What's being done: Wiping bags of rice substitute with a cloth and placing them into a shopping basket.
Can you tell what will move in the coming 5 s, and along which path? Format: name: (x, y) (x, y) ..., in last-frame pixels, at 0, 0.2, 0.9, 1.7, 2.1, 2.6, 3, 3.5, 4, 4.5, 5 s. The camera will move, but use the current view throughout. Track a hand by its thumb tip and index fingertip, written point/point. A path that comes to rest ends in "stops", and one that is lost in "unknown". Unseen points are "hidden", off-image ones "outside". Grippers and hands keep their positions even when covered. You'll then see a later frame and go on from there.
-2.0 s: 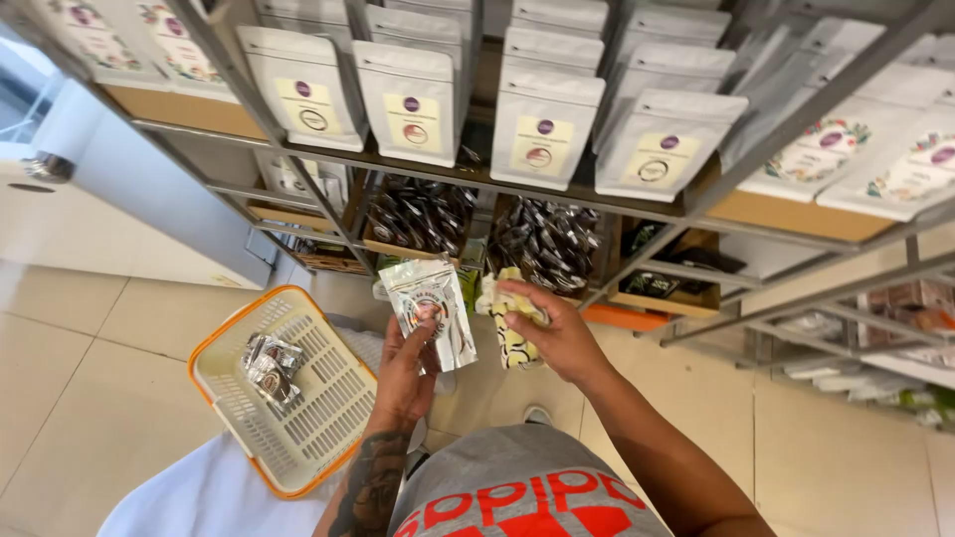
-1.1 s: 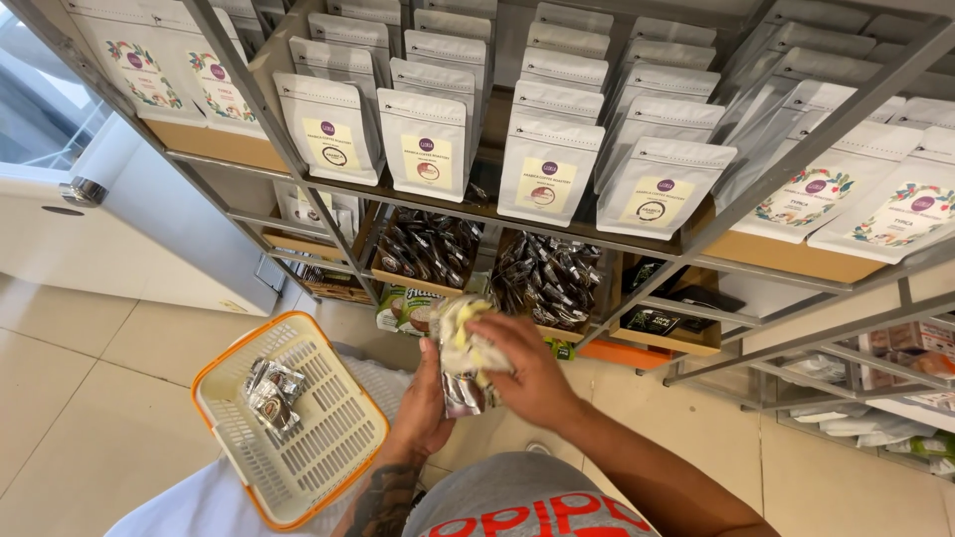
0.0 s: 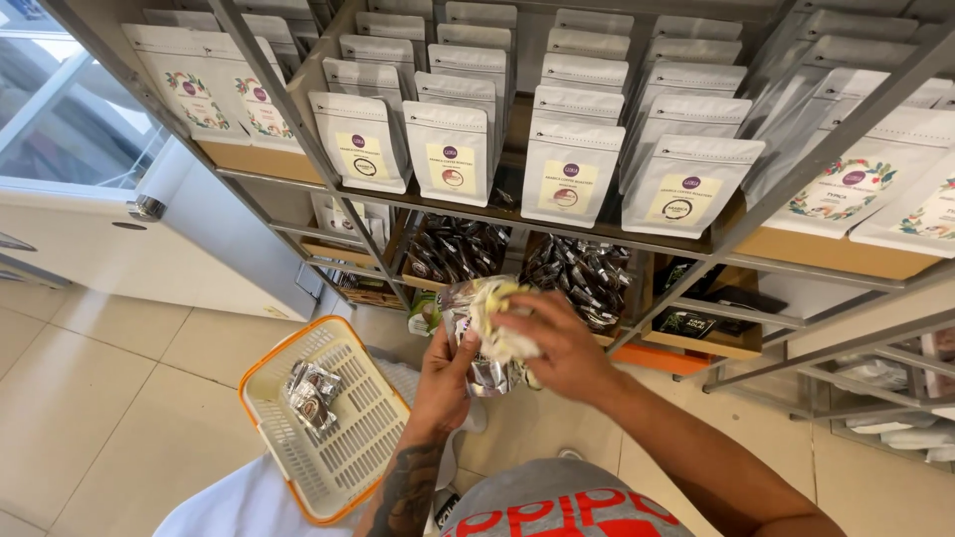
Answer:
yellow and white patterned cloth: (503, 324) (555, 286) (540, 409) (569, 338) (558, 320) (548, 306) (538, 286) (543, 315) (547, 326) (453, 362) (341, 396)
small silver and brown foil pouch: (475, 340) (490, 357) (499, 381) (562, 309) (554, 285) (549, 274) (545, 260) (553, 271) hidden hidden hidden
left hand: (468, 333)/(472, 310) (469, 342)/(475, 327) (485, 386)/(486, 370) (555, 330)/(546, 313) (551, 323)/(542, 304) (545, 322)/(536, 303) (543, 320)/(536, 307) (543, 327)/(533, 306) (539, 326)/(532, 307) (439, 344)/(444, 339) (322, 396)/(318, 395)
right hand: (527, 346)/(493, 319) (558, 286)/(559, 249) (518, 390)/(513, 354) (573, 311)/(574, 307) (562, 291)/(567, 284) (551, 290)/(551, 274) (542, 276)/(544, 254) (549, 303)/(556, 288) (549, 312)/(550, 295) (446, 354)/(446, 341) (337, 394)/(340, 380)

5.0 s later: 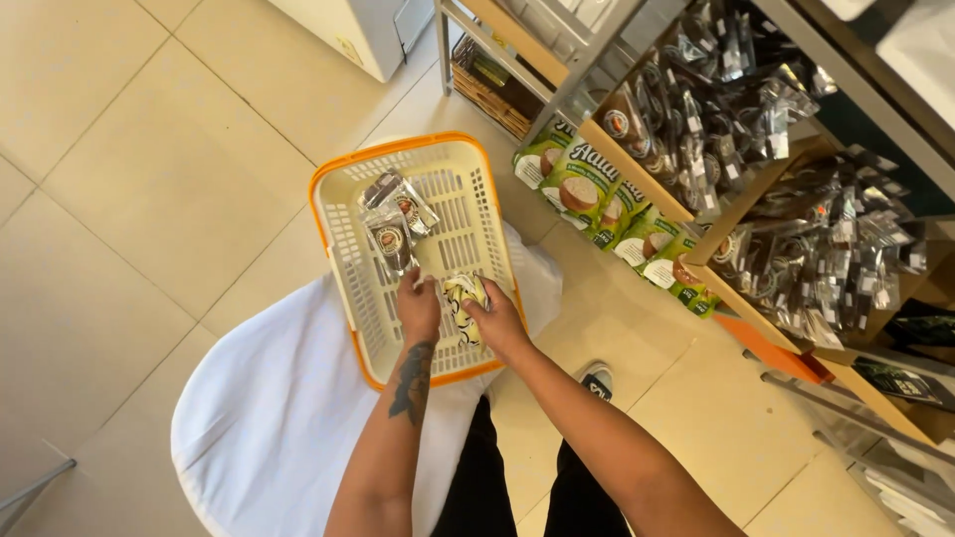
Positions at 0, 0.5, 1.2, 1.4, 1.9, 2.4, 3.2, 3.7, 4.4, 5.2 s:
yellow and white patterned cloth: (466, 303) (469, 305) (527, 322) (628, 321) (781, 411) (803, 390) (834, 367) (779, 329) (764, 278) (748, 330)
small silver and brown foil pouch: (391, 243) (383, 235) (514, 295) (572, 330) (729, 378) (817, 333) (858, 320) (817, 288) (788, 243) hidden
left hand: (430, 276)/(420, 267) (405, 254)/(373, 256) (510, 339)/(511, 318) (581, 368)/(575, 333) (701, 387)/(715, 355) (738, 331)/(730, 294) (739, 320)/(728, 291) (750, 309)/(733, 278) (748, 297)/(743, 267) (712, 306)/(715, 296)
right hand: (463, 301)/(467, 278) (468, 301)/(473, 281) (538, 335)/(527, 300) (632, 333)/(641, 296) (774, 419)/(780, 352) (825, 376)/(812, 356) (864, 355)/(854, 339) (810, 313)/(803, 306) (791, 262)/(789, 251) (738, 338)/(760, 309)

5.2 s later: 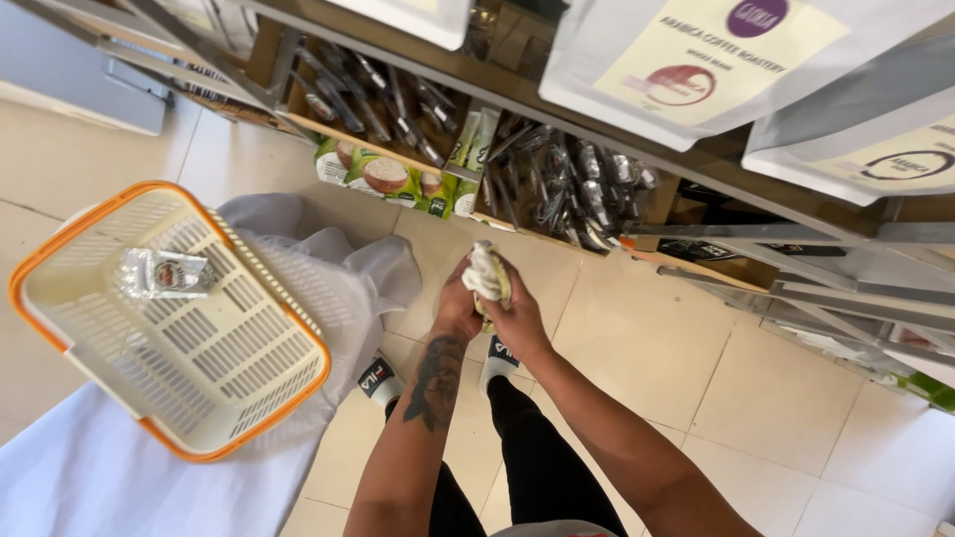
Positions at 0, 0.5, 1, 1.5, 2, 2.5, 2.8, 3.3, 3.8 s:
yellow and white patterned cloth: (486, 280) (342, 326) (208, 330) (228, 333) (229, 354) (320, 354) (324, 351) (288, 363) (411, 339)
small silver and brown foil pouch: (167, 274) (167, 274) (167, 274) (160, 284) (224, 340) (279, 314) (273, 300) (273, 319) (389, 316)
left hand: (475, 262)/(484, 247) (332, 320)/(339, 301) (214, 322)/(219, 310) (210, 298)/(166, 283) (207, 361)/(200, 345) (283, 324)/(261, 320) (286, 316)/(268, 304) (278, 371)/(277, 344) (357, 328)/(370, 318)
right hand: (479, 293)/(491, 255) (346, 338)/(339, 295) (224, 343)/(208, 306) (236, 342)/(229, 310) (240, 361)/(226, 331) (324, 352)/(315, 326) (327, 347)/(318, 322) (297, 364)/(274, 328) (410, 328)/(402, 288)

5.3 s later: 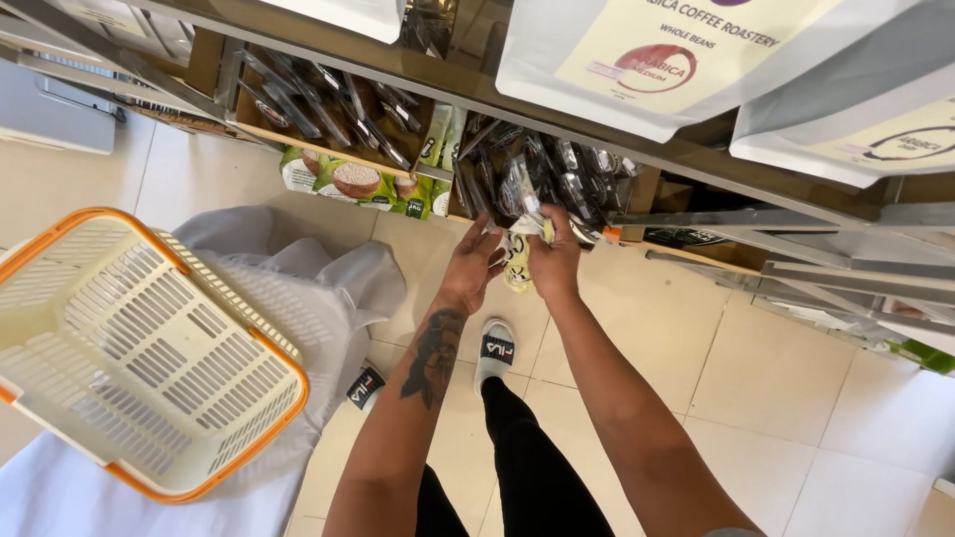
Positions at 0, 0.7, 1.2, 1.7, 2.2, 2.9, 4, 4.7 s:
yellow and white patterned cloth: (521, 254) (544, 301) (564, 256) (564, 245) (558, 322) outside outside (445, 434)
small silver and brown foil pouch: (521, 189) (515, 176) (509, 165) (499, 174) hidden hidden hidden hidden
left hand: (496, 233)/(488, 217) (512, 241)/(511, 229) (535, 198)/(494, 193) (517, 187)/(493, 205) (501, 293)/(490, 278) (391, 536)/(424, 506) outside (420, 412)/(442, 401)
right hand: (529, 232)/(536, 210) (550, 276)/(548, 263) (591, 221)/(570, 219) (578, 212)/(594, 195) (588, 299)/(568, 289) outside/(498, 535) outside (436, 457)/(451, 405)

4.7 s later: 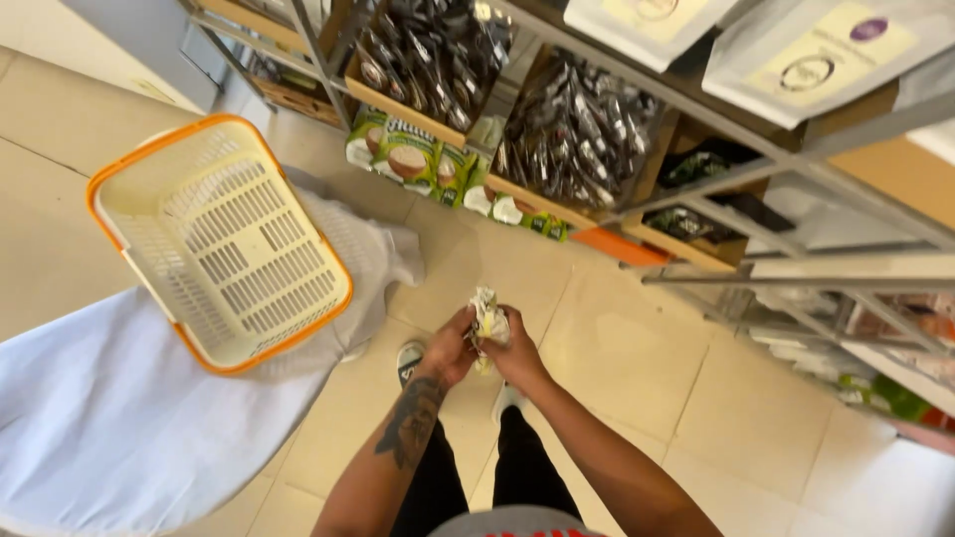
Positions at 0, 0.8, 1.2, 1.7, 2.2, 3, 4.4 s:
yellow and white patterned cloth: (486, 321) (526, 261) (555, 239) (556, 242) (574, 233) (550, 260) (544, 242)
cardboard tray of foil pouches: (579, 134) (579, 134) (579, 134) (560, 154) (577, 150) stops
left hand: (470, 300)/(486, 298) (486, 243)/(480, 233) (504, 206)/(484, 190) (498, 185)/(485, 175) (515, 180)/(501, 169) (474, 180)/(447, 173) (503, 243)/(506, 231)
right hand: (478, 333)/(495, 299) (538, 249)/(528, 245) (562, 233)/(560, 220) (583, 217)/(565, 218) (592, 209)/(585, 213) (562, 242)/(559, 242) (547, 232)/(547, 227)

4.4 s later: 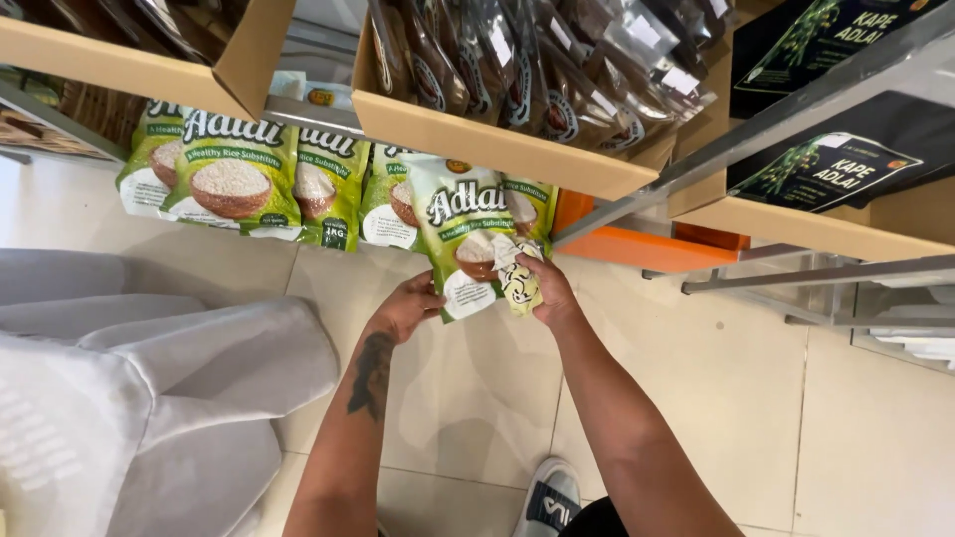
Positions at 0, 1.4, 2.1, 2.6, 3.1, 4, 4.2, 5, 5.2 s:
yellow and white patterned cloth: (518, 273) outside outside outside outside (475, 289) (478, 275) (521, 351) (541, 407)
green Adlai rice substitute bag: (469, 234) outside outside outside outside stops
green Adlai rice substitute bag: (392, 201) (392, 201) (392, 201) (392, 201) (392, 201) (392, 201) (392, 201) (444, 268) (452, 358)
left hand: (444, 293)/(446, 268) outside outside outside outside/(108, 478) (449, 276)/(446, 266) (452, 272)/(451, 263) (429, 299)/(437, 298) (434, 354)/(442, 347)
right hand: (520, 255)/(516, 244) outside outside outside outside/(99, 463) (467, 259)/(461, 263) (478, 250)/(473, 254) (515, 317)/(508, 319) (529, 363)/(521, 363)

